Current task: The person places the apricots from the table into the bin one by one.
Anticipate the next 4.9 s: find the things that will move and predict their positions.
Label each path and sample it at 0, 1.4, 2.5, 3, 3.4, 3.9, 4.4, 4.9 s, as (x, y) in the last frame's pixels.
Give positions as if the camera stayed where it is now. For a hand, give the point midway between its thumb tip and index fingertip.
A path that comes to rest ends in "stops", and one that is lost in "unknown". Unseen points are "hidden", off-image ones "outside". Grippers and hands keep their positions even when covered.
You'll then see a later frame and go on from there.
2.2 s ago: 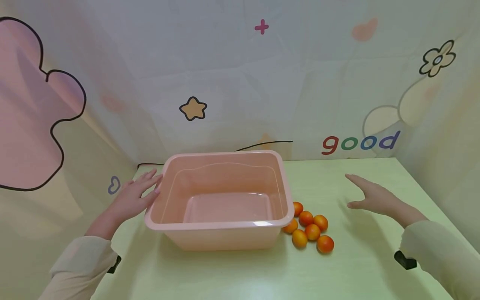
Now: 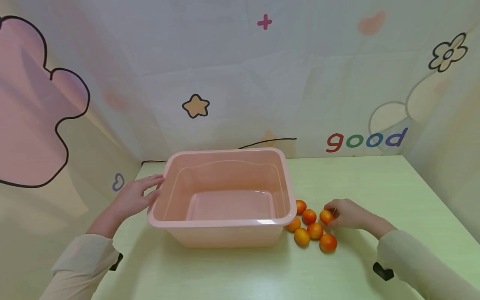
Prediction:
orange apricot: (327, 217) (299, 164) (234, 168) (228, 181) (231, 192) (235, 201) (237, 214) (237, 214)
right hand: (321, 214) (297, 167) (241, 170) (233, 183) (236, 191) (239, 201) (237, 185) (264, 161)

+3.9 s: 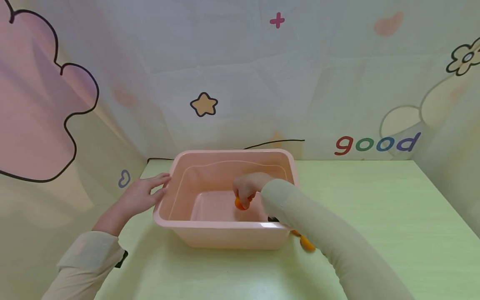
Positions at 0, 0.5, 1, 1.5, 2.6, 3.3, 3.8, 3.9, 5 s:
orange apricot: (241, 203) (243, 215) stops
red-orange apricot: (308, 210) (308, 210) (308, 210) (308, 210) (307, 209) (317, 208) (325, 205) (326, 203) (323, 173)
right hand: (246, 202) (244, 185) (273, 162) (305, 172) (302, 205) (312, 206) (319, 203) (319, 201) (319, 174)

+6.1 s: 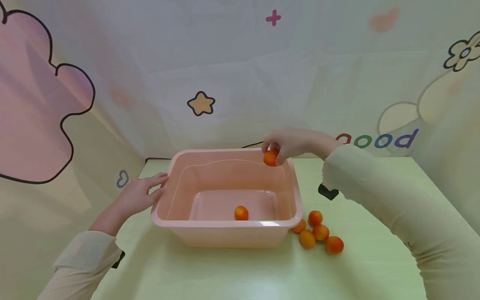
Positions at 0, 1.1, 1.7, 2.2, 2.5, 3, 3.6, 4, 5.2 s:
red-orange apricot: (271, 157) (232, 175) (225, 184) (227, 190) (215, 212) stops
right hand: (272, 159) (240, 177) (235, 187) (241, 188) (239, 187) (244, 171) (274, 158) (300, 165) (310, 207)

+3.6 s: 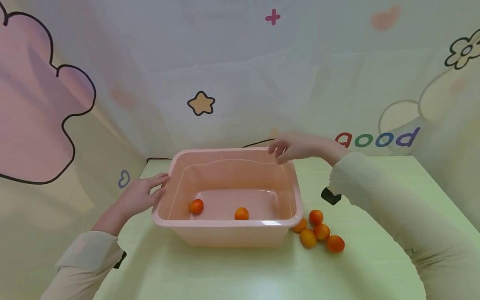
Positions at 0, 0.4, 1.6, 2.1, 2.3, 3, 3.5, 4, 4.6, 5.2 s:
red-orange apricot: (316, 217) (316, 217) (316, 217) (316, 219) (315, 220) (317, 217) (318, 216) (319, 204) (319, 185) (309, 169)
right hand: (274, 158) (300, 164) (311, 206) (310, 211) (309, 213) (313, 213) (313, 213) (315, 203) (315, 185) (306, 170)

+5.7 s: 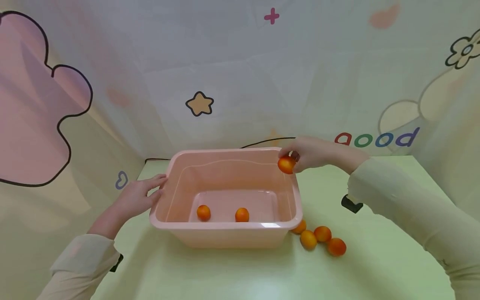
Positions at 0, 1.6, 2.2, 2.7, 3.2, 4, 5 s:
red-orange apricot: (287, 164) (228, 183) (225, 194) (222, 220) stops
right hand: (286, 166) (231, 183) (233, 191) (228, 182) (249, 160) (300, 159) (302, 211)

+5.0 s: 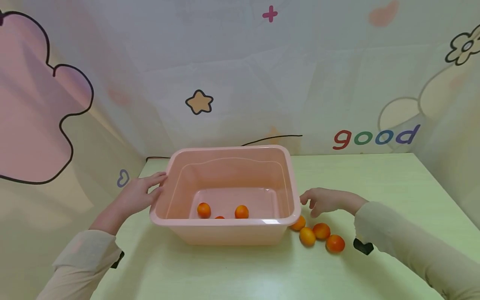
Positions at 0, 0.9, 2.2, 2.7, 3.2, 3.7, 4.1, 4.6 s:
yellow-orange apricot: (299, 223) (299, 223) (313, 193) (309, 169) (282, 155) (253, 159) (238, 166) (232, 177)
right hand: (301, 208) (298, 217) (309, 191) (305, 169) (281, 154) (254, 158) (239, 166) (234, 177)

